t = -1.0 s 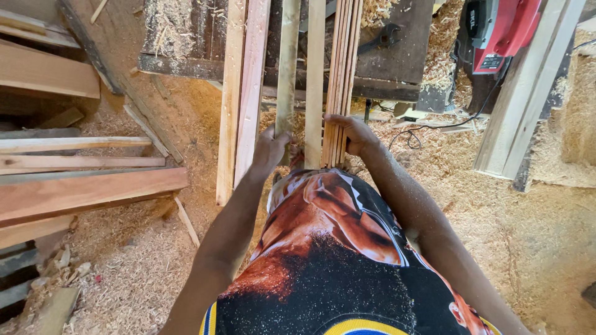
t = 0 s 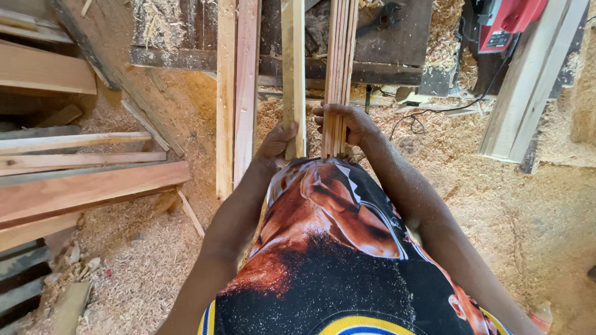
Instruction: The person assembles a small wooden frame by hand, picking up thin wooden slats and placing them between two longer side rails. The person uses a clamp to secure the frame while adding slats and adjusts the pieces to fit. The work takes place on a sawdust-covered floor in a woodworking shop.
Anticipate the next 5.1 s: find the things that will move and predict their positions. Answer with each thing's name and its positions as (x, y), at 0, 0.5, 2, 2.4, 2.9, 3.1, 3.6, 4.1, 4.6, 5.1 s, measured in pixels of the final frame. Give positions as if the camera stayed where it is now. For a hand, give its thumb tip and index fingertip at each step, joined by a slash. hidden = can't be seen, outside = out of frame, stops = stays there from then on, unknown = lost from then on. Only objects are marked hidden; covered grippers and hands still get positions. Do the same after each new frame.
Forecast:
bundle of thin wooden slats: (339, 78) (336, 72) (338, 51) (336, 63) (345, 71) (347, 70) (342, 61) (339, 60) (339, 76) (342, 81)
pale wooden slat: (295, 79) (286, 65) (260, 56) outside (268, 61) (303, 63) (328, 61) hidden hidden hidden
greenish-tan wooden slat: hidden hidden (304, 47) (304, 47) (304, 47) (304, 47) (304, 47) (293, 38) (304, 72) (334, 85)
left hand: (294, 122)/(300, 125) (288, 106)/(299, 110) (287, 26)/(277, 18) outside outside outside outside (295, 58)/(281, 38) (300, 53)/(295, 43) (336, 70)/(324, 63)
right hand: (326, 106)/(321, 106) (322, 107)/(317, 111) (323, 104)/(320, 108) (328, 106)/(319, 108) (341, 110)/(326, 110) (341, 114)/(330, 115) (329, 124)/(324, 120) (329, 118)/(323, 119) (331, 109)/(319, 112) (332, 110)/(325, 111)

